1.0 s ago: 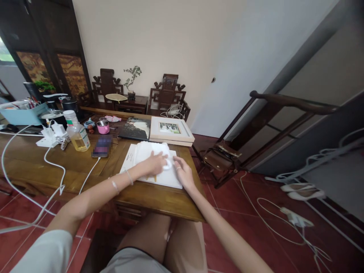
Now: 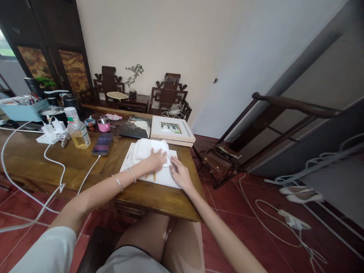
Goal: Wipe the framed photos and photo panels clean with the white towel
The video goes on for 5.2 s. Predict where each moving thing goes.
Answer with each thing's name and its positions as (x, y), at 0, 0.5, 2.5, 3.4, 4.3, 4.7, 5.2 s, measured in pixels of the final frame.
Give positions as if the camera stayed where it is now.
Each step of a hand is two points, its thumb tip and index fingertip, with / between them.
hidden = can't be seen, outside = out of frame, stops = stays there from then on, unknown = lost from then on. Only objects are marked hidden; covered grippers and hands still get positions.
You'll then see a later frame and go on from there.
white towel: (151, 150) (151, 162) (132, 149) (149, 162) (152, 162) (153, 175) (165, 150)
left hand: (160, 164)/(164, 165) (160, 177)/(164, 177) (135, 157)/(136, 162) (157, 177)/(161, 178) (158, 176)/(161, 180) (163, 193)/(164, 194) (171, 158)/(171, 162)
right hand: (171, 167)/(168, 159) (171, 167)/(167, 159) (171, 166)/(169, 159) (171, 166)/(168, 159) (176, 161)/(173, 156) (176, 161)/(172, 157) (172, 167)/(167, 161)

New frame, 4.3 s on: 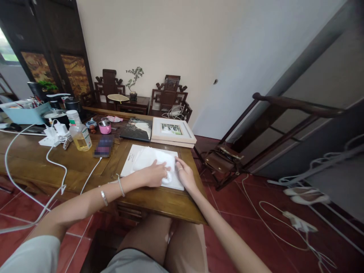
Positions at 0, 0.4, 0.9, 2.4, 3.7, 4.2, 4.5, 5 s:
white towel: (154, 163) (154, 177) (166, 151) (152, 163) hidden (125, 171) (134, 148) (128, 171)
left hand: (160, 178)/(163, 182) (164, 194)/(166, 196) (172, 160)/(172, 163) (160, 178)/(162, 179) unknown
right hand: (178, 162)/(174, 157) (178, 162)/(173, 158) (173, 168)/(169, 163) stops

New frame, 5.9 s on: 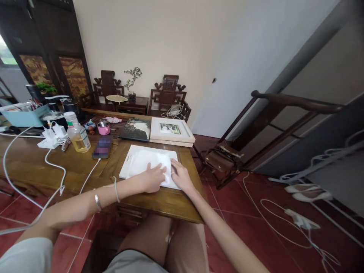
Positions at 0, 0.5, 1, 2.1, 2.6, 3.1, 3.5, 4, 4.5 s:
white towel: (149, 166) (155, 153) (155, 166) (115, 165) (116, 169) (120, 171) stops
white couple portrait photo panel: (148, 167) (148, 167) (148, 167) (158, 179) (158, 163) (158, 143) (127, 157) (125, 155) (125, 138)
left hand: (157, 180)/(162, 181) (163, 167)/(169, 166) (164, 181)/(169, 180) (118, 179)/(126, 181) (120, 184)/(128, 187) (133, 197)/(136, 163) (124, 172)/(124, 167) (124, 169)/(122, 165) (126, 147)/(124, 146)
right hand: (172, 169)/(166, 161) (176, 163)/(173, 157) unknown

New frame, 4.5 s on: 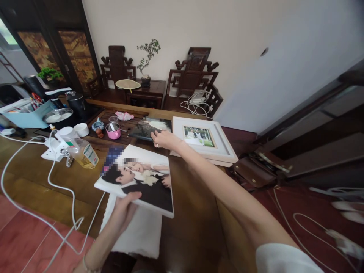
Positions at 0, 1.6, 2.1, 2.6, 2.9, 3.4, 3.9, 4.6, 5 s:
white towel: (134, 224) (134, 224) (134, 224) (134, 224) (136, 220) (130, 210) (149, 195) (145, 193) (149, 179)
white couple portrait photo panel: (139, 177) (153, 141) stops
dark wedding photo panel: (151, 130) (151, 128) (139, 122) (246, 252) outside outside (221, 264) (183, 251) (183, 251)
left hand: (141, 191)/(138, 181) (146, 126)/(146, 126) (120, 131)/(121, 127) unknown
right hand: (155, 142)/(154, 136) (155, 136)/(152, 130) (213, 135)/(208, 123) (295, 246)/(267, 225) outside/(292, 257) outside/(280, 253) unknown

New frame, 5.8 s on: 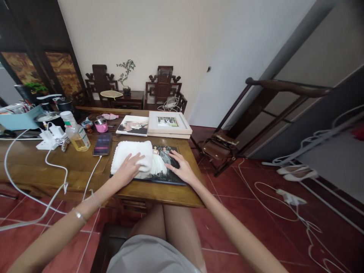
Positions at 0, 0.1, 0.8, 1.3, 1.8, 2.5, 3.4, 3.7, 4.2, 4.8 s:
white towel: (132, 158) (130, 166) (126, 152) (130, 146) (124, 170) (141, 160) (147, 172) (147, 155) (150, 171) (162, 178)
left hand: (138, 169)/(143, 169) (135, 179)/(140, 181) (125, 163)/(133, 163) (131, 157)/(137, 155) (123, 182)/(131, 185) (144, 174)/(151, 174) (150, 187)/(156, 186) (152, 165)/(159, 163) (154, 185)/(163, 183) (166, 195)/(173, 198)
right hand: (166, 164)/(166, 154) (165, 165)/(166, 154) (165, 165)/(166, 154) (165, 165)/(166, 154) (165, 165)/(166, 154) (165, 165)/(166, 154) (170, 161)/(167, 153) (170, 161)/(167, 153) (172, 160)/(168, 153) (179, 154)/(172, 150)

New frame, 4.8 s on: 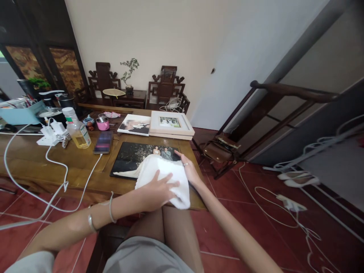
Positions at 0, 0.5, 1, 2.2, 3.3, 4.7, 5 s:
white towel: (163, 179) (161, 147) (137, 144) (129, 144) (127, 154) (126, 151) (127, 146)
left hand: (166, 196)/(173, 200) (169, 156)/(174, 155) (146, 153)/(150, 152) (134, 153)/(138, 152) (131, 164)/(137, 164) (129, 162)/(134, 162) (133, 155)/(138, 153)
right hand: (181, 155)/(174, 151) (171, 162)/(167, 155) stops

